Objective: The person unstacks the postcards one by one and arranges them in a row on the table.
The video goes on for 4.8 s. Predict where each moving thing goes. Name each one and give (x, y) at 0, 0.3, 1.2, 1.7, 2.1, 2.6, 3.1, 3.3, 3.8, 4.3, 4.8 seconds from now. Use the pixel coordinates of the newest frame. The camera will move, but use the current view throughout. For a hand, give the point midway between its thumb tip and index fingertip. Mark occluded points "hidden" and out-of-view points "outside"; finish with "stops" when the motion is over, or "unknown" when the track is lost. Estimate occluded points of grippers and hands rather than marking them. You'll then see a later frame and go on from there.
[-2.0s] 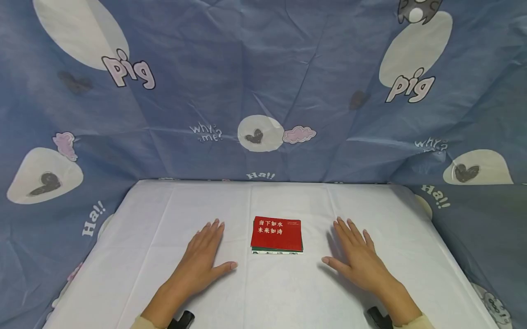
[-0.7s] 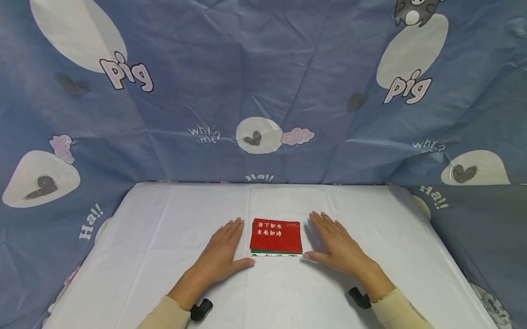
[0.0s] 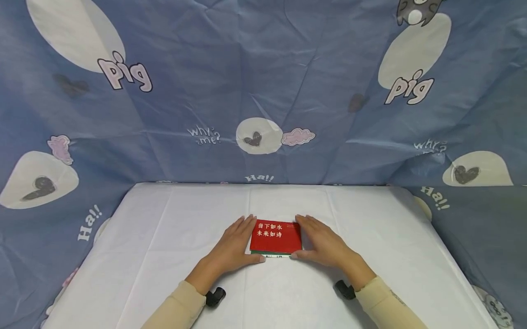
red postcard with two lines of white text: (276, 237) (276, 237) (276, 238) (277, 233) (276, 230) (271, 226) (263, 219) (260, 218) (252, 215) (242, 208) (236, 204)
left hand: (254, 238) (256, 237) (255, 237) (255, 233) (254, 231) (249, 229) (241, 222) (239, 220) (231, 217) (224, 211) (217, 206)
right hand: (289, 236) (286, 238) (286, 239) (287, 235) (284, 231) (279, 225) (271, 218) (268, 217) (258, 214) (249, 208) (243, 205)

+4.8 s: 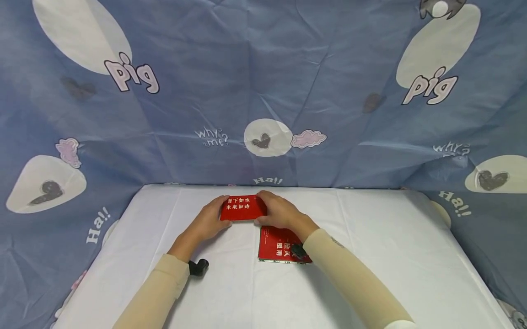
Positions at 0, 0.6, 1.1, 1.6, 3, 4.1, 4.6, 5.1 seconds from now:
left hand: (224, 209) (223, 204) (221, 202) (220, 202) (220, 204) (251, 210) (263, 221) (271, 231)
right hand: (250, 208) (245, 204) (245, 203) (244, 201) (243, 202) (256, 209) (264, 220) (271, 230)

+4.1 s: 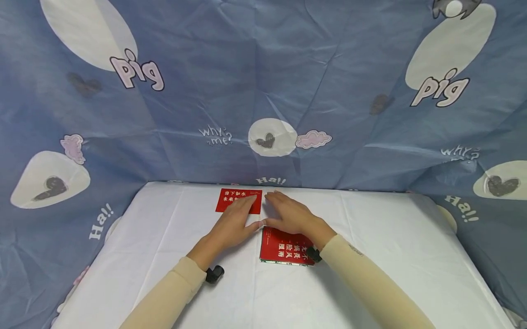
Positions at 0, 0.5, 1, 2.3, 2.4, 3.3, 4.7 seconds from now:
left hand: (254, 210) (265, 221) (273, 231) (270, 244) (270, 244) (270, 245) (272, 238)
right hand: (259, 209) (266, 220) (274, 231) (291, 247) (291, 246) unknown

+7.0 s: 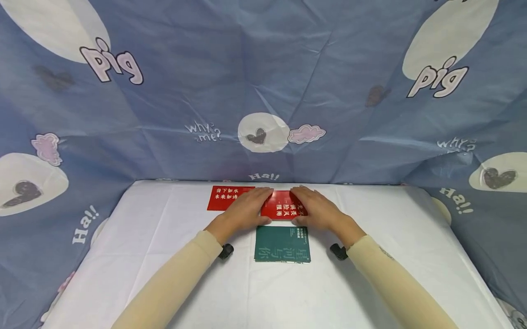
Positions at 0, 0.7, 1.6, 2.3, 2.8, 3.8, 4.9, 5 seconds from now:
left hand: (267, 205) (265, 200) (265, 201) (265, 198) (269, 201) (274, 228) (266, 245) (265, 245)
right hand: (286, 205) (285, 201) (285, 200) (288, 200) (288, 202) (287, 227) (290, 246) (290, 245)

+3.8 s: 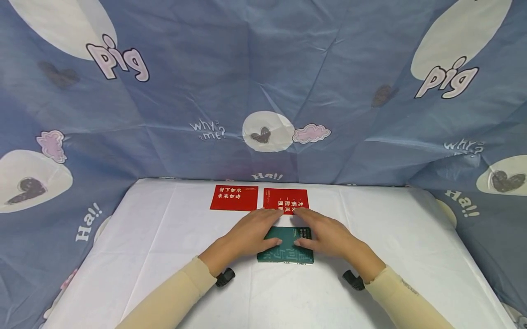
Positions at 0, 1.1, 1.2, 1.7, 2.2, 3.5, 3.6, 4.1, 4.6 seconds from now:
green postcard with outlined characters: (286, 245) (285, 244) (286, 244) (285, 244) (285, 244) (300, 234) (303, 233) (318, 226) (330, 219)
left hand: (277, 227) (268, 244) (268, 244) (267, 243) (268, 242) (282, 232) (284, 231) (300, 224) (312, 217)
right hand: (290, 227) (293, 245) (293, 245) (293, 244) (294, 244) (308, 234) (310, 233) (323, 227) (334, 220)

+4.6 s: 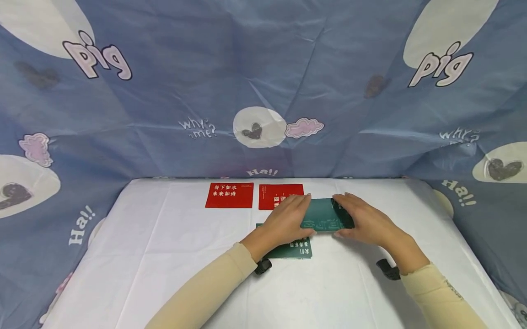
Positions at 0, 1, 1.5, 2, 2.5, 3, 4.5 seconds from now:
green postcard with outlined characters: (326, 214) (336, 200) stops
left hand: (307, 213) (318, 198) (319, 195) (320, 194) (320, 195) (319, 196) (300, 190)
right hand: (330, 215) (338, 199) (338, 195) (337, 195) (337, 195) (337, 195) (331, 199)

